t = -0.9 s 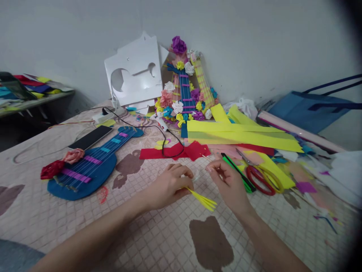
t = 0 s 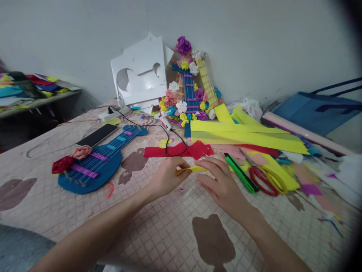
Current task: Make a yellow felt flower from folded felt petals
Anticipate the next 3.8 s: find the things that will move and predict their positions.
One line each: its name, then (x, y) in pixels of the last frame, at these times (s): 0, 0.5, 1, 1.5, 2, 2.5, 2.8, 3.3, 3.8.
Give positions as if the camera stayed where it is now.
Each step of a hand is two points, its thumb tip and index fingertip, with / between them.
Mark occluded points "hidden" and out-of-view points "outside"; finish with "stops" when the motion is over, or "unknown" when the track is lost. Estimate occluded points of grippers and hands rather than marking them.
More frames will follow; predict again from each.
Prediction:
folded yellow felt strip: (193, 169) (189, 175) (190, 175) (189, 174) (190, 177) (190, 177) (191, 176) (193, 178) (194, 178)
small roll of clear tape: (196, 187) (188, 191) (191, 192) (190, 187) (191, 188) (191, 189) (193, 191) stops
left hand: (188, 171)/(190, 173) (189, 177)/(191, 179) (189, 177)/(191, 180) (190, 176)/(192, 178) (193, 181)/(191, 179) stops
right hand: (204, 178)/(198, 183) (197, 179)/(193, 182) (197, 178)/(194, 183) (197, 177)/(194, 181) (197, 177)/(196, 182) (197, 177)/(196, 182) (198, 177)/(196, 177) (199, 179)/(197, 174) (200, 175)/(199, 170)

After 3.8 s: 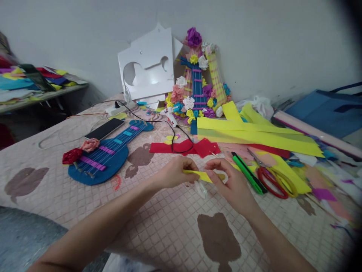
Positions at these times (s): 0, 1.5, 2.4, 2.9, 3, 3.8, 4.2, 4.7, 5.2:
folded yellow felt strip: (201, 175) (200, 171) (200, 169) (193, 176) (193, 177) (201, 172) (201, 174) (202, 177) (203, 173)
small roll of clear tape: (201, 190) (200, 182) (201, 179) (201, 184) (197, 186) (199, 183) (199, 186) (198, 189) (201, 185)
left hand: (199, 178)/(197, 178) (197, 174)/(195, 175) (200, 167)/(195, 172) (202, 172)/(196, 177) (202, 173)/(196, 177) (194, 171)/(199, 174) (197, 173)/(199, 175) (199, 176)/(199, 179) (196, 172)/(197, 176)
right hand: (208, 173)/(207, 167) (208, 174)/(206, 164) (209, 174)/(209, 163) (207, 176)/(199, 175) (207, 176)/(199, 175) (207, 175)/(204, 176) (207, 177)/(204, 177) (207, 179)/(204, 179) (206, 174)/(204, 172)

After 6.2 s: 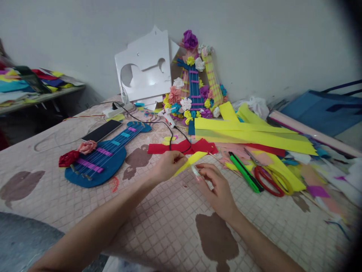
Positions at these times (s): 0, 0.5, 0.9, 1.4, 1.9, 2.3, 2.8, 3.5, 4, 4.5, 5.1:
folded yellow felt strip: (189, 162) (193, 165) (201, 170) (195, 178) (196, 180) (198, 180) (201, 177) (195, 168) (193, 169) stops
small roll of clear tape: (196, 173) (198, 174) (203, 185) (203, 187) (201, 188) (201, 189) (197, 188) (193, 178) (196, 178) stops
left hand: (188, 160)/(186, 165) (192, 162)/(189, 168) (202, 174)/(195, 176) (201, 178)/(197, 182) (198, 178)/(196, 179) (197, 180)/(197, 180) (190, 179)/(200, 181) (191, 173)/(195, 172) (193, 174)/(196, 174) (194, 171)/(195, 175) (192, 169)/(191, 176)
right hand: (199, 178)/(197, 178) (202, 173)/(203, 172) (200, 172)/(199, 175) (208, 177)/(202, 171) (204, 178)/(199, 179) (205, 179)/(201, 182) (207, 178)/(203, 175) (194, 187)/(194, 185) (197, 185)/(197, 185) (201, 182)/(199, 184) (201, 183)/(200, 184)

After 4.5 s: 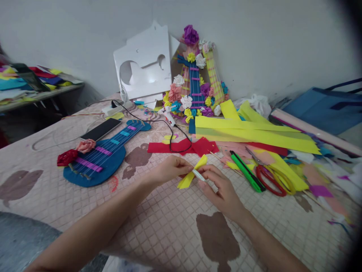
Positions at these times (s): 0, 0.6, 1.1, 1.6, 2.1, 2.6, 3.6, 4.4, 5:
folded yellow felt strip: (193, 172) (192, 170) (192, 169) (194, 169) (193, 165) (191, 166) (200, 176) (202, 174) (194, 168)
small roll of clear tape: (199, 176) (199, 177) (200, 178) (201, 175) (200, 175) (200, 174) (199, 185) (197, 186) (199, 178)
left hand: (195, 170)/(196, 175) (193, 168)/(192, 176) (196, 169)/(192, 174) (200, 168)/(195, 170) (197, 167)/(192, 170) (198, 167)/(191, 170) (197, 177)/(197, 177) (190, 178)/(200, 180) (194, 173)/(196, 177)
right hand: (202, 182)/(199, 184) (202, 183)/(201, 184) (203, 182)/(202, 184) (204, 179)/(203, 182) (204, 179)/(203, 181) (205, 177)/(202, 178) (207, 177)/(203, 178) (209, 177)/(206, 173) (201, 184)/(199, 181)

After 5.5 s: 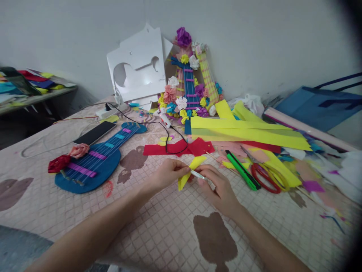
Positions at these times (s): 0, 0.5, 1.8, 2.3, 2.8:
folded yellow felt strip: (189, 170) (189, 165) (190, 163) (191, 157) (190, 153)
small roll of clear tape: (198, 175) (193, 175) (193, 176) (192, 173) (206, 171)
left hand: (193, 170)/(192, 178) (189, 167)/(190, 171) (187, 168)/(191, 170) (184, 163)/(187, 161) (183, 157)/(186, 154)
right hand: (200, 180)/(196, 180) (197, 184)/(196, 180) (195, 186)/(195, 183) (195, 183)/(193, 180) (208, 175)/(203, 170)

